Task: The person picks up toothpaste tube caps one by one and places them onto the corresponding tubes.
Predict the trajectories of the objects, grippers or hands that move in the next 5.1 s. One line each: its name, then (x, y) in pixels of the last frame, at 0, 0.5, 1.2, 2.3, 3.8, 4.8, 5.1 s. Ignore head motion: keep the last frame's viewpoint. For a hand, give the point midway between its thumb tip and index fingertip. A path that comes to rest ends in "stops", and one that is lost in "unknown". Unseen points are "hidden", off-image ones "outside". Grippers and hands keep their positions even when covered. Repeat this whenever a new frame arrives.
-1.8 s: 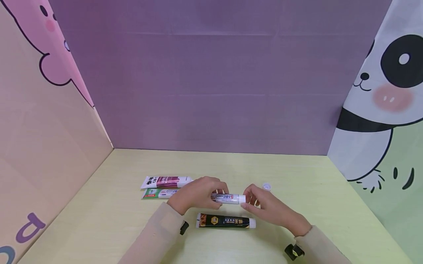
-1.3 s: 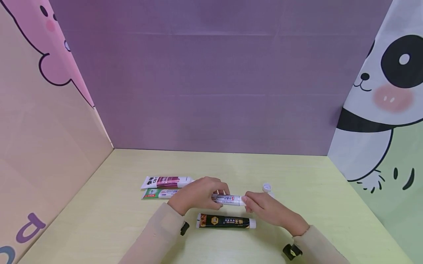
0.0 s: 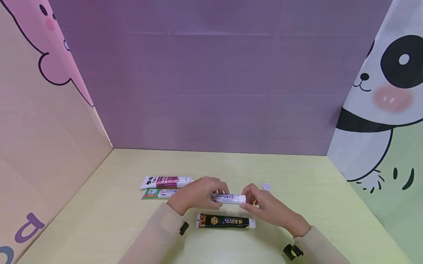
green and white toothpaste tube: (219, 198) (219, 197) (222, 197) (226, 199) (226, 209) stops
white toothpaste cap: (243, 199) (243, 198) (245, 199) (252, 200) (249, 210) stops
left hand: (218, 199) (218, 198) (220, 198) (207, 198) (207, 206) (204, 201) (197, 195)
right hand: (235, 200) (234, 198) (235, 199) (242, 201) (238, 209) (241, 203) (243, 200)

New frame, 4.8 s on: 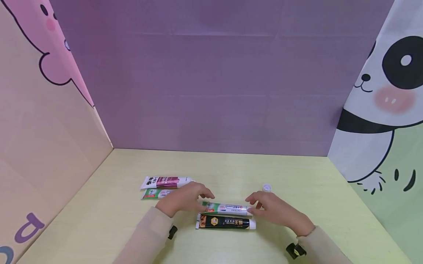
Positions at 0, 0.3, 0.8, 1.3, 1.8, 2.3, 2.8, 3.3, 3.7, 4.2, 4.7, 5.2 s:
green and white toothpaste tube: (164, 194) (164, 194) (164, 194) (164, 194) (168, 194) (168, 195) (168, 195) (170, 196) (173, 195) (178, 193) (182, 192) (189, 194)
left hand: (204, 202) (197, 196) (183, 190) (173, 193) (171, 194) (171, 195) (172, 196) (174, 196) (176, 194) (181, 192) (185, 192) (193, 194)
right hand: (241, 204) (244, 201) (250, 196) (255, 194) (261, 194) (263, 195) (262, 196) (263, 197) (264, 197) (264, 198) (261, 198) (255, 197)

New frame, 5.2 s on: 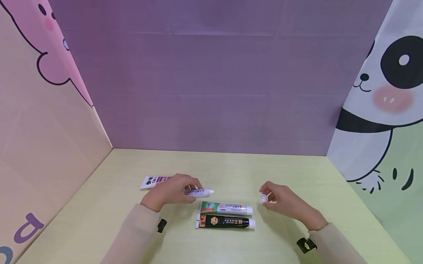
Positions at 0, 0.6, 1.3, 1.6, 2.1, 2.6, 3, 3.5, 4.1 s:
green and white toothpaste tube: (189, 194) (198, 195) (206, 196) (209, 197) (211, 198) (213, 200) (215, 200) stops
white toothpaste cap: (264, 199) (256, 201) (250, 202) (248, 202) (246, 201) (244, 201) stops
left hand: (193, 194) (201, 195) (209, 197) (212, 198) (214, 199) (216, 199) stops
right hand: (255, 197) (249, 201) (243, 202) (241, 202) (237, 200) stops

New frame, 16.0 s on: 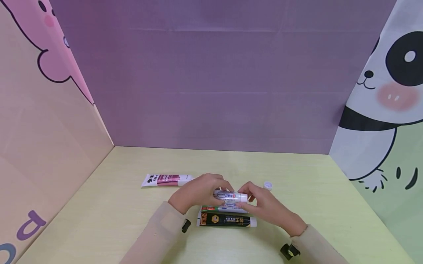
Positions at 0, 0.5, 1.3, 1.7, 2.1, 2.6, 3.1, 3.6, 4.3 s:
green and white toothpaste tube: (221, 196) (221, 196) (227, 193) (227, 191) (227, 188) (226, 189) (227, 192) stops
white toothpaste cap: (244, 198) (245, 197) (253, 194) (253, 192) (250, 190) (249, 191) (249, 194) stops
left hand: (222, 196) (222, 196) (206, 192) (206, 191) (206, 187) (207, 187) (208, 191) stops
right hand: (232, 199) (233, 199) (241, 197) (240, 193) (239, 190) (239, 191) stops

